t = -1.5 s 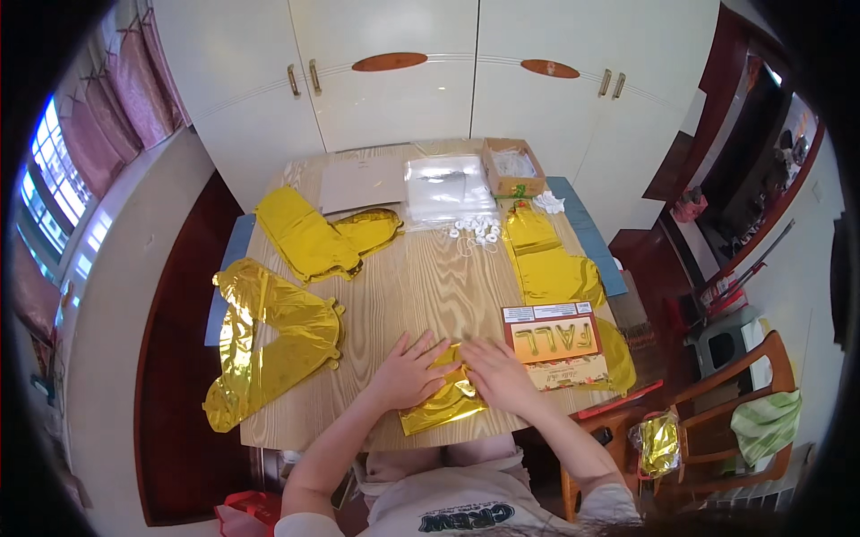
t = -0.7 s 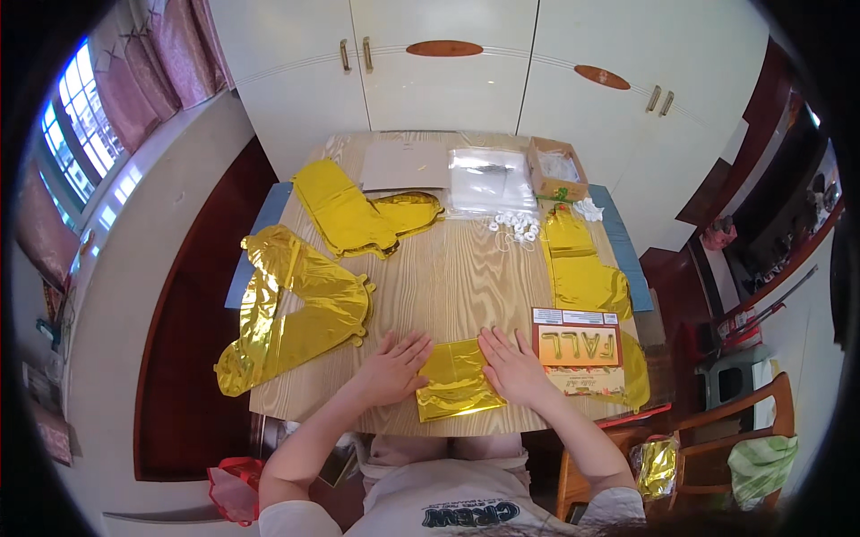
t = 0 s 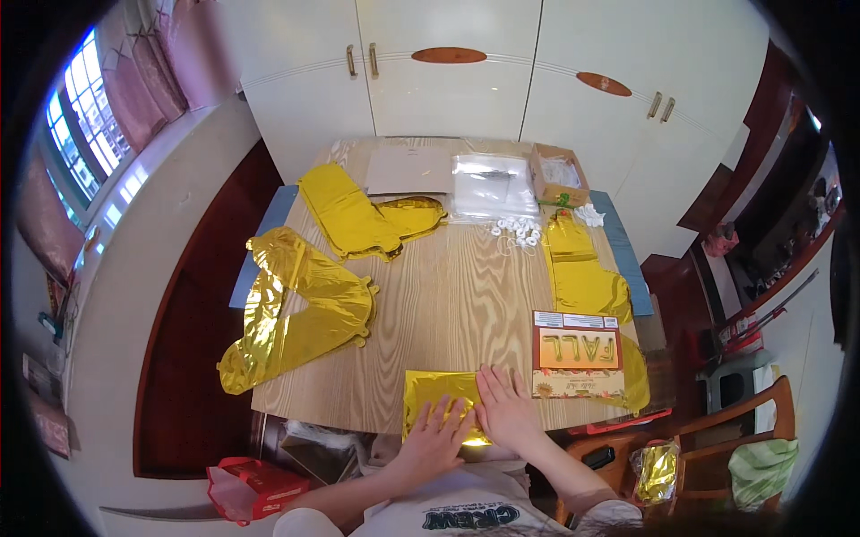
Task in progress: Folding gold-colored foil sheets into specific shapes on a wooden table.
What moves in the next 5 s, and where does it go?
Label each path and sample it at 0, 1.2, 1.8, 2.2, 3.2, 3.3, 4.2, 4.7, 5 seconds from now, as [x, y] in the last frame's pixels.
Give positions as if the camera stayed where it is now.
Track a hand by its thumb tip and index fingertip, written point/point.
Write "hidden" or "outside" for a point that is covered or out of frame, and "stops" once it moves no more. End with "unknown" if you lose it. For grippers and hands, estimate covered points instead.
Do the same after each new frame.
folded gold foil balloon: [445, 407] [377, 378] [449, 380] [451, 384] [452, 385] [451, 386] [389, 418] [373, 392] [378, 389]
FALL printed card with gray back: [578, 356] [483, 368] [466, 385] [463, 387] [459, 382] [458, 382] [401, 414] [383, 378] [385, 377]
left hand: [461, 453]/[468, 414] [349, 384]/[361, 370] [426, 379]/[435, 376] [425, 388]/[432, 377] unknown
right hand: [478, 407]/[482, 374] [508, 341]/[536, 306] [475, 378]/[482, 339] [464, 401]/[469, 352] [473, 423]/[471, 355] [472, 424]/[470, 355] [447, 276]/[443, 251] [478, 202]/[482, 189] [492, 170]/[494, 167]

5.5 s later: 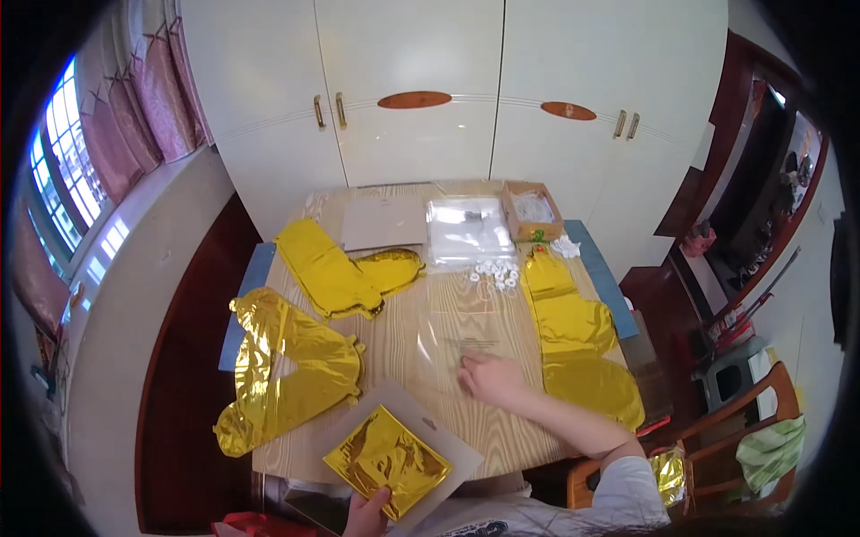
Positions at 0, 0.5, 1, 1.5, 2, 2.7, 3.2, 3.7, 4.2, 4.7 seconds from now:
folded gold foil balloon: [386, 462] [425, 472] [429, 477] [420, 461] [422, 460] [421, 455] [415, 467] [423, 471] [430, 455] [431, 455]
FALL printed card with gray back: [396, 456] [435, 467] [441, 473] [427, 456] [428, 453] [425, 446] [423, 458] [428, 462] [432, 446] [433, 445]
clear plastic bag with warning text: [465, 353] [472, 367] [468, 370] [479, 385] [476, 396] [454, 401] [442, 428] [435, 441] stops
left hand: [382, 490]/[379, 472] [416, 497]/[421, 485] [418, 502]/[424, 494] [416, 485]/[420, 478] [421, 484]/[425, 476] [428, 479]/[434, 472] [428, 490]/[430, 481] [413, 506]/[418, 504] [424, 496]/[430, 495] [422, 497]/[430, 492]
right hand: [463, 372]/[468, 360] [469, 400]/[469, 380] [471, 404]/[470, 397] [469, 412]/[469, 407] [468, 426]/[466, 418] [454, 432]/[452, 425] [432, 456]/[429, 450] [430, 472]/[426, 465] [431, 487]/[428, 481] [437, 495]/[427, 479]

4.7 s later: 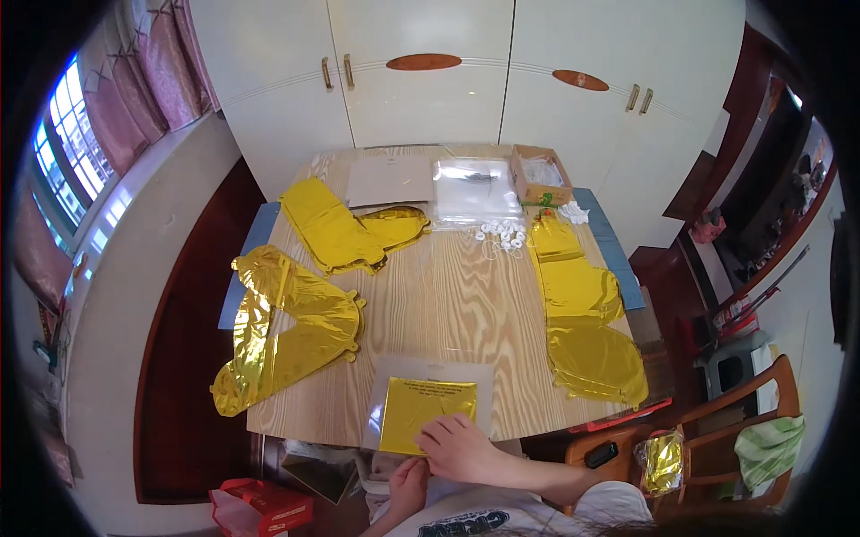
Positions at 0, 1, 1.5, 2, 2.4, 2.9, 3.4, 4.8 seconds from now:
folded gold foil balloon: [429, 418] [439, 397] [446, 375] [440, 345] [441, 346] [444, 348] [447, 357] [443, 361]
FALL printed card with gray back: [431, 407] [441, 387] [446, 368] [442, 339] [444, 344] [446, 348] [450, 357] [446, 366]
clear plastic bag with warning text: [431, 409] [441, 394] [446, 375] [441, 345] [443, 348] [445, 352] [450, 361] [446, 370]
small white ribbon coil: hidden hidden hidden hidden [507, 238] [520, 278] [445, 379] hidden
left hand: [418, 462]/[426, 457] [430, 473]/[429, 458] [422, 417]/[427, 395] [412, 370]/[415, 357] [404, 365]/[411, 350] [402, 366]/[412, 348] [412, 369]/[413, 364] [419, 392]/[420, 379]
right hand: [433, 460]/[423, 442] [450, 439]/[447, 415] [470, 412]/[455, 394] [469, 353]/[461, 341] [504, 252]/[506, 248] [524, 280]/[524, 273] [463, 395]/[453, 387] [445, 448]/[448, 403]

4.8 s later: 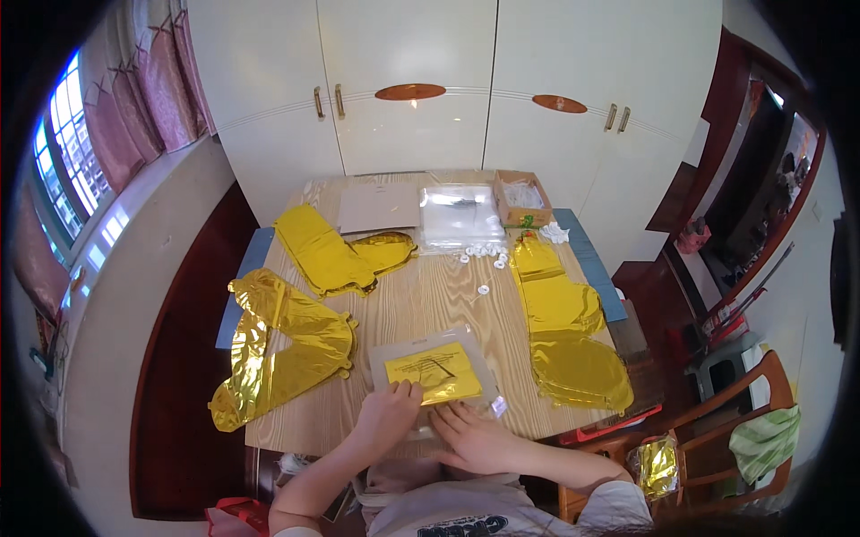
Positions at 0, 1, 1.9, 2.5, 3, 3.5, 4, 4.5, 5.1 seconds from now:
small white ribbon coil: [482, 290] [483, 270] hidden hidden hidden hidden hidden hidden hidden
left hand: [410, 405]/[411, 393] [464, 409]/[468, 374] [463, 417]/[464, 376] [452, 419]/[459, 398] [454, 418]/[455, 406] [454, 414]/[464, 400] [454, 406]/[453, 368] stops
right hand: [437, 457]/[438, 414] [479, 294]/[472, 284] [464, 294]/[467, 294] [483, 467]/[479, 448] [476, 447]/[474, 434] [484, 414]/[482, 402] [488, 419]/[484, 406] [470, 351]/[465, 348] [485, 420]/[479, 411]

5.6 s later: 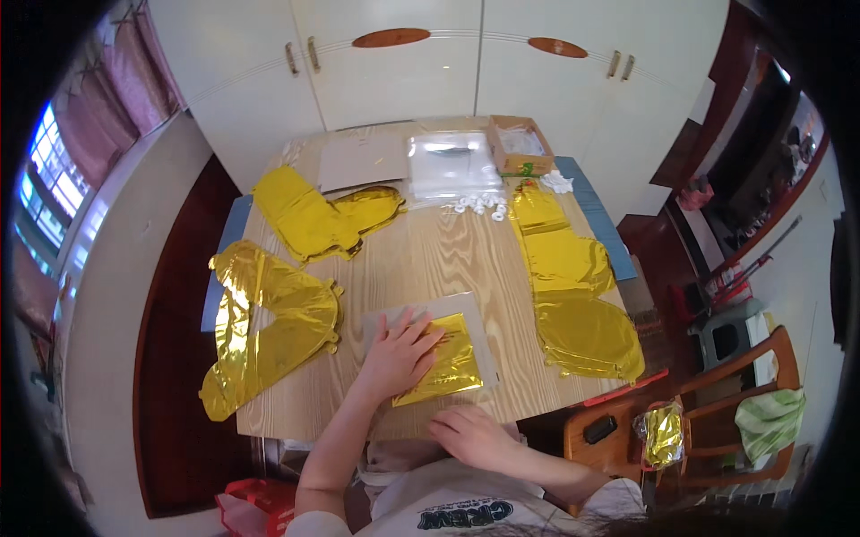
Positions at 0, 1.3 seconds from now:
right hand: [444, 440]/[432, 427] [417, 435]/[415, 429]

